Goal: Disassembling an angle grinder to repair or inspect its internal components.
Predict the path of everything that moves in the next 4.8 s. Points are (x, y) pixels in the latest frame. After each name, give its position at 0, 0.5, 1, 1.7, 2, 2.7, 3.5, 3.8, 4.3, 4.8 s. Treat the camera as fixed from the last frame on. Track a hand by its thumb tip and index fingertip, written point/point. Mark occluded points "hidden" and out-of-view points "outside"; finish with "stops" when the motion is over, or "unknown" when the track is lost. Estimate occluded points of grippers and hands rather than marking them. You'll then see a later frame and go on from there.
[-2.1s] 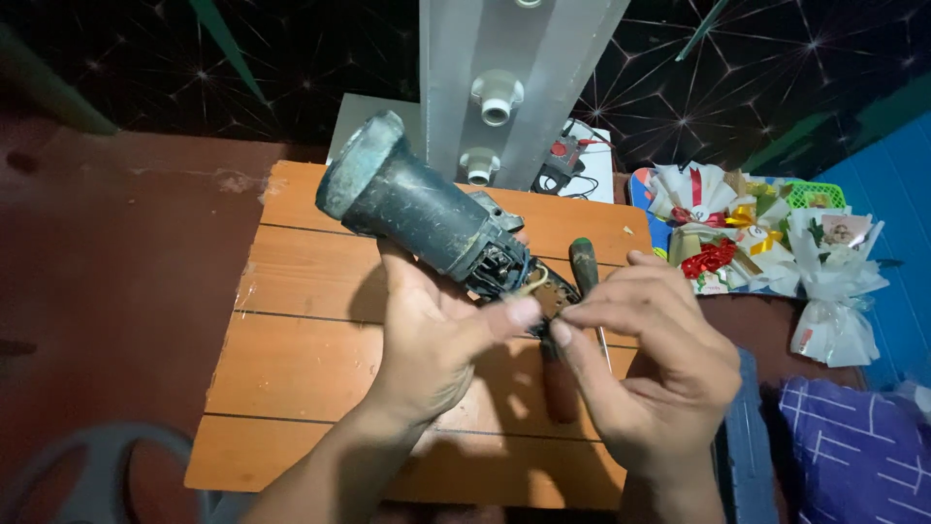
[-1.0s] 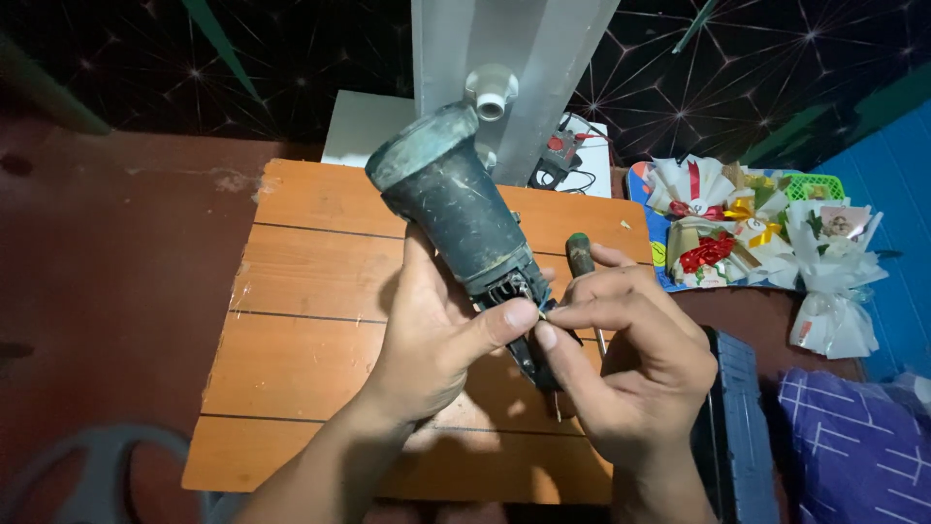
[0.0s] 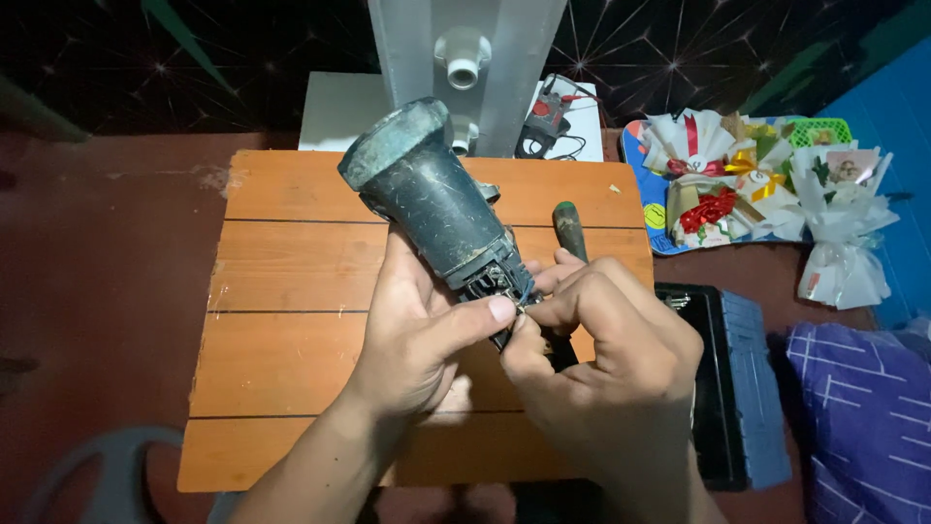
dark teal angle grinder motor housing: (451, 226) (465, 228) (456, 223) (448, 223) (358, 195) (244, 186) (211, 202) (228, 214) (235, 196) (279, 199)
red-handled screwdriver: (509, 339) (509, 339) (509, 339) (509, 339) (509, 339) (541, 392) (475, 403) (471, 399) (592, 313) (519, 316)
left hand: (496, 311)/(468, 197) (507, 313)/(478, 197) (504, 314)/(473, 194) (494, 305)/(451, 205) (410, 245)/(380, 176) (343, 276)/(224, 155) (342, 272)/(200, 174) (346, 276)/(222, 185) (254, 241)/(234, 161) (330, 299)/(268, 162)
right hand: (529, 322)/(548, 334) (534, 325)/(557, 345) (532, 329)/(553, 346) (519, 315)/(534, 321) (603, 255)/(618, 222) (580, 478)/(587, 398) (514, 485)/(523, 414) (508, 480)/(517, 414) (588, 379)/(601, 318) (531, 336)/(553, 289)

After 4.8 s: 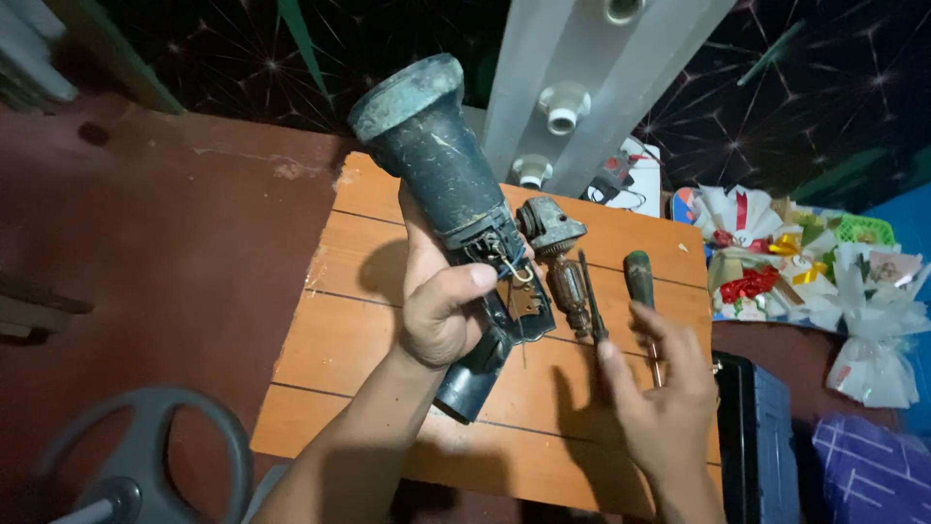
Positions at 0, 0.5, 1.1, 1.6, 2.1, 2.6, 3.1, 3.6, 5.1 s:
dark teal angle grinder motor housing: (454, 192) (528, 227) (526, 227) (527, 225) (512, 208) (455, 193) (437, 181) (445, 181) (462, 183)
red-handled screwdriver: (599, 332) (622, 263) (622, 263) (622, 263) (625, 317) (670, 300) (600, 348) (608, 347) (668, 317)
left hand: (480, 281)/(445, 161) (553, 295)/(529, 194) (564, 304)/(528, 198) (569, 320)/(523, 191) (574, 314)/(511, 187) (523, 263)/(437, 181) (485, 252)/(424, 171) (486, 254)/(421, 156) (478, 280)/(445, 147)
right hand: (606, 353)/(633, 313) (593, 316)/(596, 303) (580, 323)/(594, 318) (605, 325)/(599, 304) (618, 354)/(632, 336) (671, 353)/(681, 333) (659, 419)/(633, 365) (665, 421)/(650, 365) (710, 383)/(700, 339)

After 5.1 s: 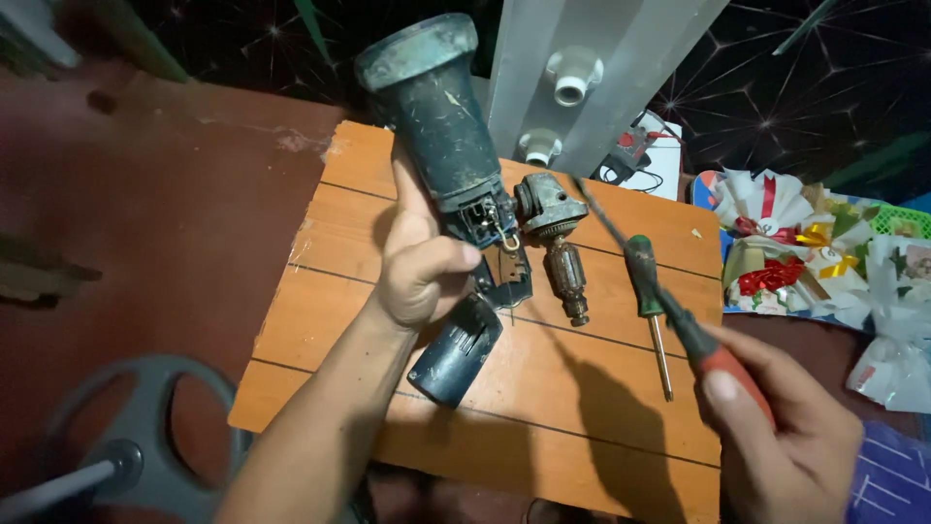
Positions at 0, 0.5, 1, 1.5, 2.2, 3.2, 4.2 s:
dark teal angle grinder motor housing: (452, 153) (442, 160) (555, 232) (559, 233) (571, 251) (582, 255) (503, 190)
red-handled screwdriver: (675, 310) (619, 318) (609, 267) stops
left hand: (465, 260)/(435, 112) (472, 252)/(443, 130) (529, 307)/(572, 226) (547, 330)/(568, 203) (568, 352)/(572, 230) (571, 343)/(580, 197) (537, 260)/(456, 155)
right hand: (716, 384)/(709, 337) (632, 359)/(654, 339) (581, 365)/(626, 277) (586, 369)/(608, 295) (623, 344)/(620, 317) (621, 334)/(629, 328) (577, 329)/(586, 312)

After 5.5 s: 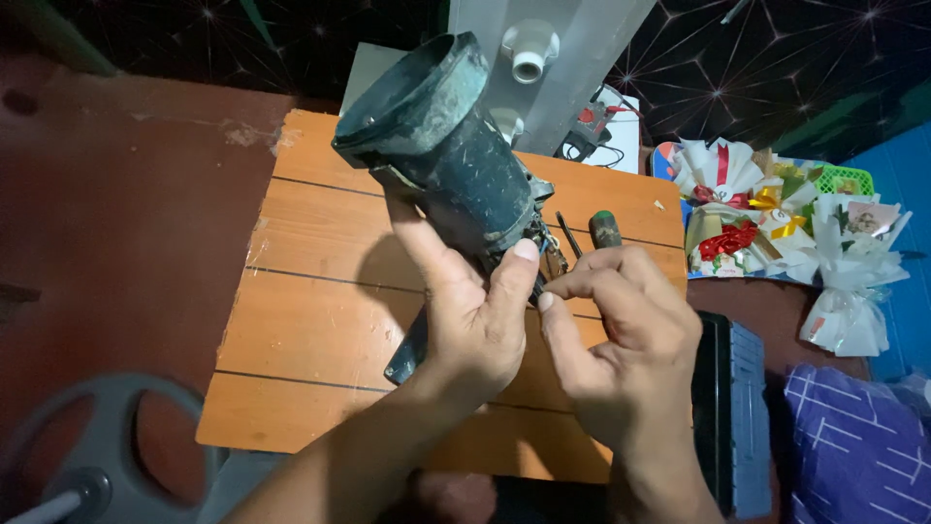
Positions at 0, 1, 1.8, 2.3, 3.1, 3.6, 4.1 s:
dark teal angle grinder motor housing: (465, 178) (422, 191) (452, 174) (447, 204) (432, 207) (452, 218) (461, 218)
left hand: (518, 255)/(416, 156) (424, 200)/(400, 164) (451, 192)/(429, 148) (416, 164)/(452, 158) (407, 191)/(424, 177) (404, 186)/(455, 191) (403, 187)/(453, 168)
right hand: (555, 306)/(555, 293) (563, 292)/(569, 266) (504, 324)/(544, 252) (536, 322)/(527, 263) (533, 327)/(489, 299) (502, 343)/(493, 303) (512, 346)/(511, 291)

